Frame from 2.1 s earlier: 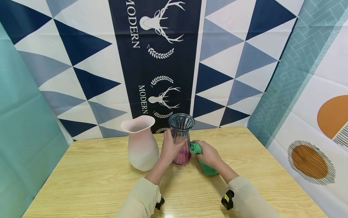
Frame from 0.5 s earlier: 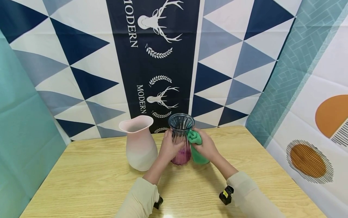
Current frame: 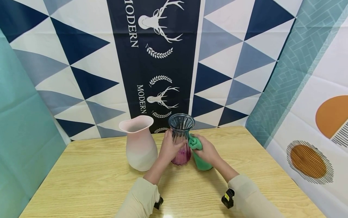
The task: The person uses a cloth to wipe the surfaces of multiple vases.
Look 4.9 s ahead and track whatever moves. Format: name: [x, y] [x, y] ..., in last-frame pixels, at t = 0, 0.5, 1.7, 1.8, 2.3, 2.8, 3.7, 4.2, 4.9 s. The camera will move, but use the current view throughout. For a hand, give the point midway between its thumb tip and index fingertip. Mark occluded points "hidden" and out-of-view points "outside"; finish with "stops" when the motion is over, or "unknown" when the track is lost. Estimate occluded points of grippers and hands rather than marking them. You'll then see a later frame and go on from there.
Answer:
green cloth: [199, 153] [201, 158] [198, 143] [198, 142] [197, 144] [199, 150] [202, 157] [201, 150] [198, 145]
right hand: [198, 142] [198, 147] [200, 131] [200, 131] [199, 132] [198, 138] [200, 147] [200, 137] [199, 133]

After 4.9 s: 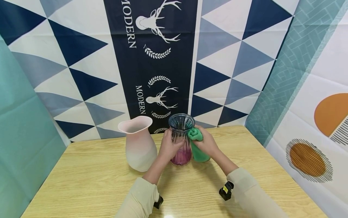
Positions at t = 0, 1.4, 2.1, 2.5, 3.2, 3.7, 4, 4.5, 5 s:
green cloth: [197, 145] [202, 157] [199, 146] [198, 143] [200, 150] [201, 156] [202, 158] [204, 159] [202, 150]
right hand: [198, 132] [199, 146] [200, 134] [200, 131] [199, 138] [200, 144] [200, 146] [201, 148] [202, 137]

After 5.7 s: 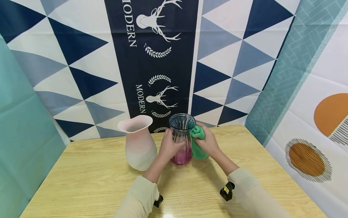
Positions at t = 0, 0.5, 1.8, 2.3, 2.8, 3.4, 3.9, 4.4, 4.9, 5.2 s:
green cloth: [198, 142] [197, 144] [201, 155] [202, 157] [201, 150] [200, 140] [198, 145] [199, 148] [201, 153] [202, 156]
right hand: [200, 130] [199, 132] [200, 143] [201, 147] [202, 137] [202, 128] [199, 132] [199, 136] [199, 141] [199, 145]

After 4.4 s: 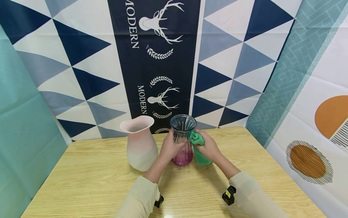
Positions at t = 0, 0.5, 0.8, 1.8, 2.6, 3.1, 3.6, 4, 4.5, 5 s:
green cloth: [200, 148] [201, 154] [203, 157] [202, 152] [199, 142] [198, 144] [197, 145] [197, 146] [198, 152] [200, 156]
right hand: [200, 137] [200, 142] [200, 146] [202, 140] [202, 130] [199, 130] [198, 130] [198, 131] [198, 138] [198, 142]

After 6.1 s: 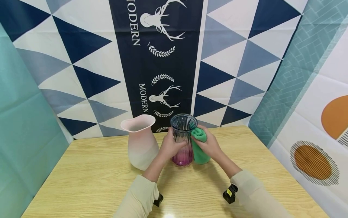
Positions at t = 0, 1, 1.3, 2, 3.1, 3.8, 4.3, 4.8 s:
green cloth: [200, 146] [202, 156] [203, 155] [202, 143] [199, 148] [201, 155] [202, 152] [202, 143]
right hand: [200, 132] [200, 143] [201, 142] [202, 130] [198, 135] [198, 142] [201, 138] [201, 130]

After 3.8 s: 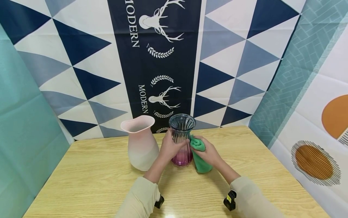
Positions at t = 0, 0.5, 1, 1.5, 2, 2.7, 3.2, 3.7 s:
green cloth: [201, 155] [202, 153] [201, 144] [198, 146] [197, 148] [199, 154] [203, 152] [205, 149]
right hand: [198, 142] [200, 138] [201, 130] [198, 131] [198, 137] [199, 144] [203, 145] [209, 148]

